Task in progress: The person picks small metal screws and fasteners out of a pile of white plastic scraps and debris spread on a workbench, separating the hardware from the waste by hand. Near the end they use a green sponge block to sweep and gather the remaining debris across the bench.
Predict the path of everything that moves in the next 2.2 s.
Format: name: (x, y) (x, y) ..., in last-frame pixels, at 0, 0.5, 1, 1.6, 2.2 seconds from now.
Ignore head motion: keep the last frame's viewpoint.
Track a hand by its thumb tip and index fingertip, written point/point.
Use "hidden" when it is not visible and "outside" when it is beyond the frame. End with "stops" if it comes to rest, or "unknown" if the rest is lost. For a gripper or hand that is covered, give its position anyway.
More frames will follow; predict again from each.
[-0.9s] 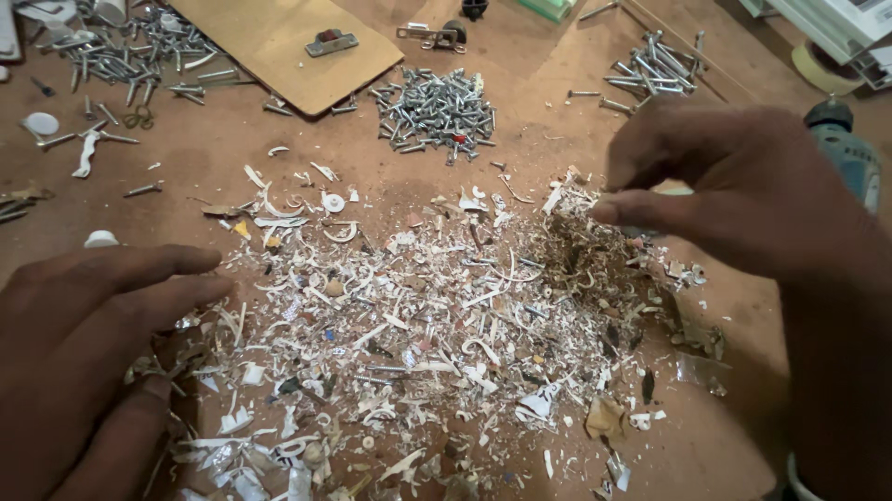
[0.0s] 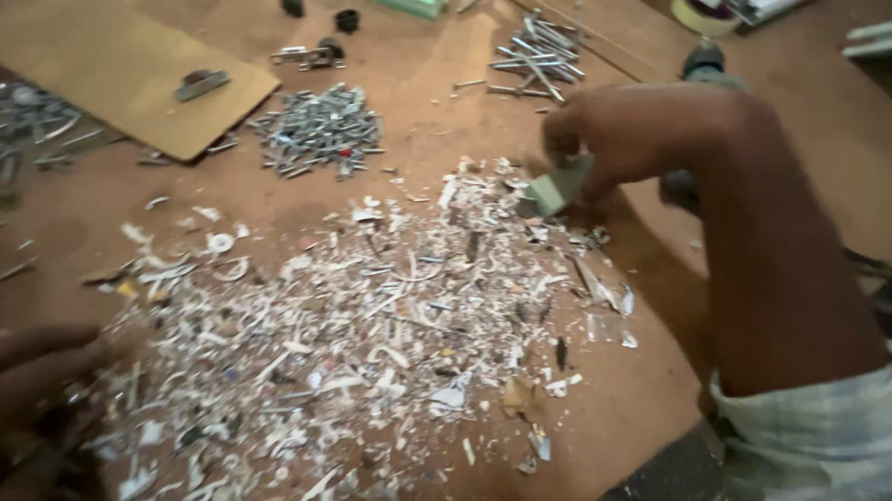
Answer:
green sponge block: (560, 188) (648, 171) (560, 255) (525, 172) (554, 156)
pile of white plastic scraps and debris: (355, 334) (355, 334) (342, 332) (352, 333) (352, 355)
right hand: (576, 216)/(566, 164) (637, 162)/(654, 134) (535, 248)/(564, 219) (504, 170)/(518, 137) (537, 158)/(548, 131)

